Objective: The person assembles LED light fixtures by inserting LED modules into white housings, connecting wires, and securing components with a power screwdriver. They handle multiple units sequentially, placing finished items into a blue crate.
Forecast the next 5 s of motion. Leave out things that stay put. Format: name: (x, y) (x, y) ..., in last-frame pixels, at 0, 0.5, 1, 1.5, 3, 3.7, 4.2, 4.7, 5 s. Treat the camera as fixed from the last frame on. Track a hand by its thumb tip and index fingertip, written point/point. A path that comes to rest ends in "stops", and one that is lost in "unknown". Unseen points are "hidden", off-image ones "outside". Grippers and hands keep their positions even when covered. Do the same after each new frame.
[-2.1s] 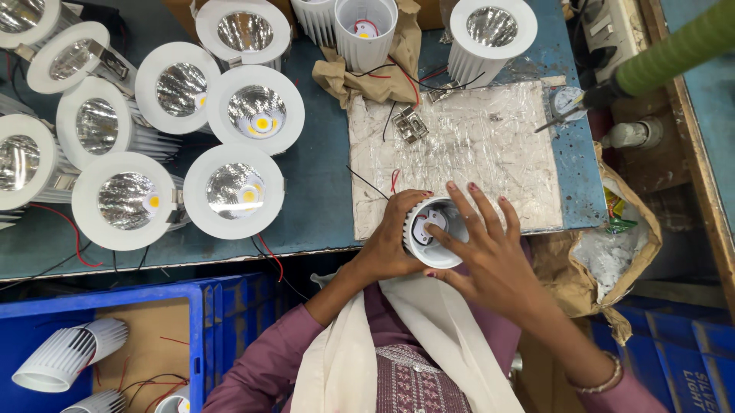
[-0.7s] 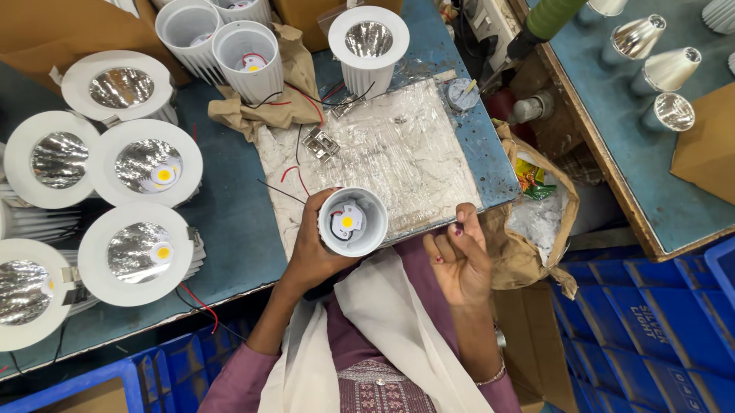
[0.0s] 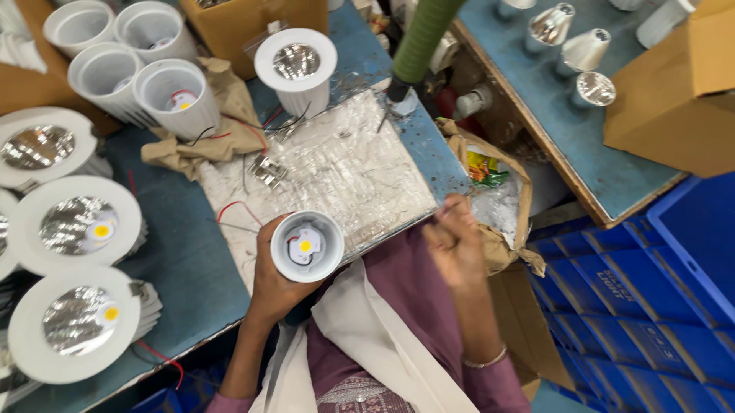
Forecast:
white ribbed LED housing: (307, 247) (310, 246) (303, 245) (293, 248) (290, 246) (291, 246) (296, 240) (281, 230) (288, 232)
silver reflector cone: (593, 89) (592, 96) (566, 113) (292, 241) (265, 248) (263, 249) (291, 238) (274, 227) (280, 227)
left hand: (330, 270)/(287, 218) (329, 272)/(288, 218) (328, 271)/(288, 216) (331, 271)/(290, 215) (327, 269)/(286, 213) (329, 268)/(287, 216) (330, 265)/(284, 209) (320, 265)/(258, 205) (129, 204)/(75, 161)
right hand: (447, 211)/(453, 201) (581, 89)/(621, 80) (563, 112)/(578, 107) (320, 268)/(307, 205) (311, 265)/(285, 225) (313, 271)/(286, 227) (300, 205)/(292, 187) (333, 173)/(328, 170) (347, 191)/(340, 187)

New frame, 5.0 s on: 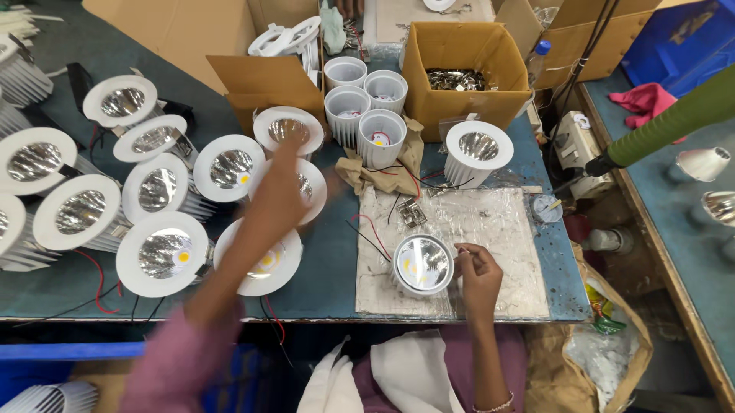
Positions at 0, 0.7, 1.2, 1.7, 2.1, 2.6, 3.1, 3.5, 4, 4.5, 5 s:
white ribbed LED housing: (421, 268) (421, 268) (421, 268) (421, 268) (421, 268) (421, 268) (421, 268) (419, 261) (414, 283) (417, 278) (417, 278)
silver reflector cone: (423, 263) (423, 263) (423, 263) (423, 263) (423, 263) (423, 263) (423, 263) (420, 248) hidden hidden hidden
white trim ring: hidden (293, 31) (303, 59) (434, 193) (425, 243) (421, 248) (419, 253) (419, 250) (414, 255) (419, 249) (419, 251)
left hand: (329, 190)/(315, 151) (312, 74)/(305, 62) (308, 40)/(299, 27) (390, 194)/(406, 167) (382, 243)/(398, 226) (383, 258)/(396, 238) (385, 277)/(394, 250) (408, 288)/(400, 245) (417, 303)/(389, 247) (417, 328)/(416, 240) (416, 319)/(415, 245)
right hand: (463, 252)/(458, 247) (469, 244)/(462, 240) (468, 243)/(462, 238) (503, 244)/(492, 219) (449, 285)/(449, 253) (446, 290)/(443, 258) (441, 298)/(439, 266) (413, 291)/(443, 252) (421, 294)/(433, 244) (420, 288)/(430, 242) (401, 296)/(447, 239)

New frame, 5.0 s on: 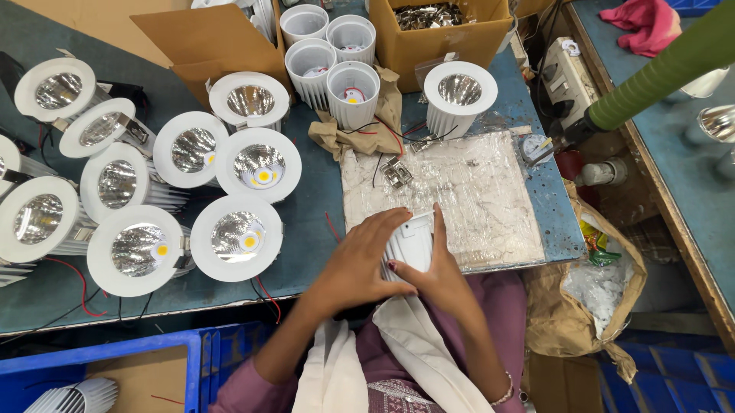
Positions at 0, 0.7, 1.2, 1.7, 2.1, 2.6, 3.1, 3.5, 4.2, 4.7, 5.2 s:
white ribbed LED housing: (409, 249) (411, 268) (411, 263) (413, 260) (412, 261) (413, 259) (413, 260) (414, 259) (395, 246) (393, 255) (394, 268)
white trim ring: (409, 219) (405, 232) (404, 227) (405, 227) (404, 226) (404, 227) (405, 227) (405, 227) (389, 217) (382, 227) (386, 239)
left hand: (411, 291)/(404, 214) (406, 239)/(429, 217) (407, 231)/(430, 214) (407, 227)/(428, 211) (407, 227)/(428, 209) (408, 229)/(429, 210) (409, 229)/(430, 213) (406, 247)/(418, 218) (403, 282)/(376, 213) (390, 259)/(382, 212) (399, 241)/(417, 215)
right hand: (394, 267)/(438, 203) (399, 281)/(436, 203) (400, 272)/(428, 208) (401, 270)/(426, 206) (401, 273)/(427, 205) (401, 271)/(425, 206) (399, 273)/(426, 206) (399, 272)/(423, 209) (386, 246)/(409, 197) (379, 263)/(408, 198) (379, 277)/(413, 215)

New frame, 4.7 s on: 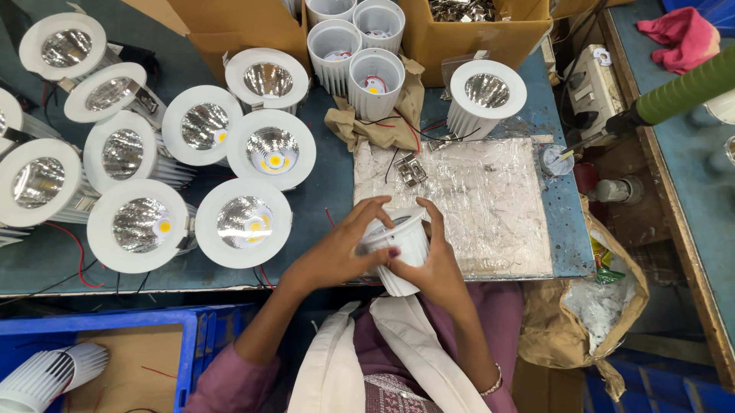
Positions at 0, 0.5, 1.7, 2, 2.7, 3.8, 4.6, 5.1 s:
white ribbed LED housing: (402, 257) (401, 270) (408, 262) (409, 265) (413, 264) (426, 271) (430, 285) (433, 291)
white trim ring: (393, 226) (395, 239) (404, 229) (403, 230) (409, 231) (420, 239) (419, 246) (425, 249)
left hand: (399, 261)/(395, 211) (410, 244)/(430, 217) (416, 221)/(438, 210) (418, 225)/(439, 210) (420, 253)/(424, 206) (415, 303)/(409, 230) (429, 278)/(459, 231) (436, 270)/(466, 234)
right hand: (386, 262)/(422, 198) (384, 276)/(425, 215) (396, 260)/(424, 205) (395, 258)/(426, 203) (405, 259)/(426, 213) (409, 292)/(455, 231) (407, 313)/(460, 248) (413, 316)/(468, 240)

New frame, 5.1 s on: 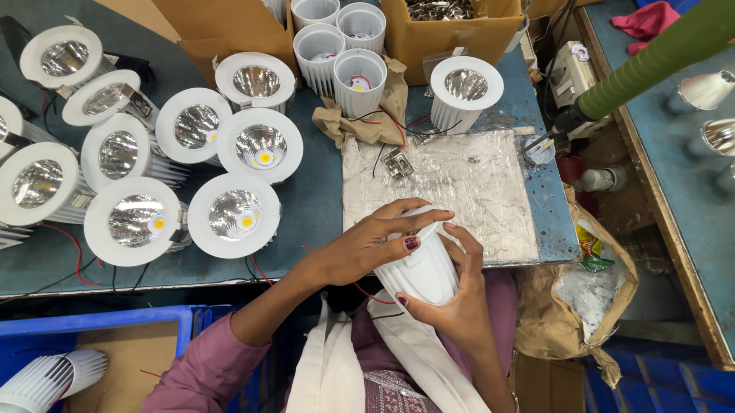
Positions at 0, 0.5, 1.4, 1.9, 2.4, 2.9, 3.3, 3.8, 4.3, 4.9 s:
white ribbed LED housing: (418, 271) (413, 266) (410, 246) (406, 253) (405, 251) (407, 251) (407, 249) (410, 247) stops
white trim ring: (409, 232) (408, 229) (402, 216) (398, 221) (396, 225) (397, 223) (400, 219) (403, 217) stops
left hand: (417, 247)/(446, 215) (421, 241)/(445, 218) (412, 212)/(429, 204) (407, 215)/(424, 213) (396, 249)/(399, 213) (390, 230)/(403, 213) (390, 226)/(405, 210) (421, 302)/(400, 211) (419, 281)/(396, 213) (417, 281)/(398, 214)
right hand: (400, 298)/(451, 222) (401, 288)/(439, 213) (400, 258)/(425, 195) (398, 263)/(420, 200) (396, 263)/(419, 200) (399, 262)/(422, 196) (399, 259)/(423, 195) stops

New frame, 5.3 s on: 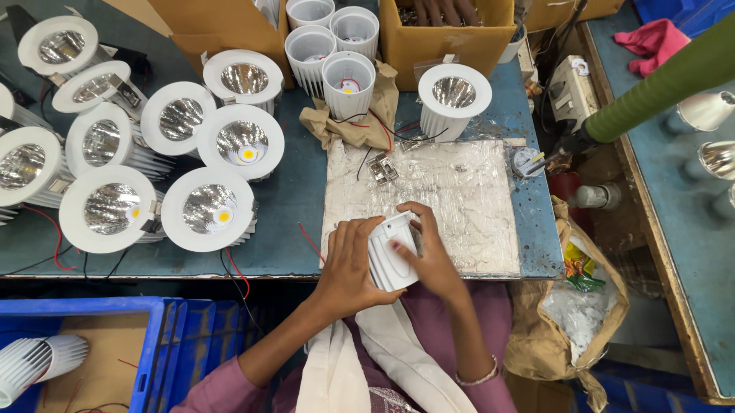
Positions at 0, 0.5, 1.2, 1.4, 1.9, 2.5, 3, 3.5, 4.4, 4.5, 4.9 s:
white ribbed LED housing: (393, 254) (391, 256) (390, 257) (388, 258) (386, 259) (383, 256) (376, 255) (378, 258) (379, 260) (385, 259) (385, 257)
white trim ring: (388, 221) (385, 223) (383, 224) (381, 224) (380, 225) (381, 223) (378, 223) stops
metal spring clip: (387, 168) (388, 167) (400, 227) (389, 227) (386, 230) (383, 223) (381, 224) (380, 230) stops
left hand: (398, 290)/(379, 217) (399, 293)/(377, 220) (397, 292)/(376, 219) (399, 293)/(375, 220) (394, 291)/(373, 221) (394, 294)/(373, 221) (379, 284)/(369, 222) (377, 220)/(383, 218) stops
right hand: (393, 240)/(402, 206) (389, 177)/(398, 167) (411, 247)/(419, 236) (399, 249)/(406, 240) (400, 240)/(404, 232) (394, 237)/(399, 228) (388, 239)/(394, 233) (383, 240)/(390, 237) (394, 240)/(396, 234) (419, 223)/(418, 220) (463, 173)/(463, 166)

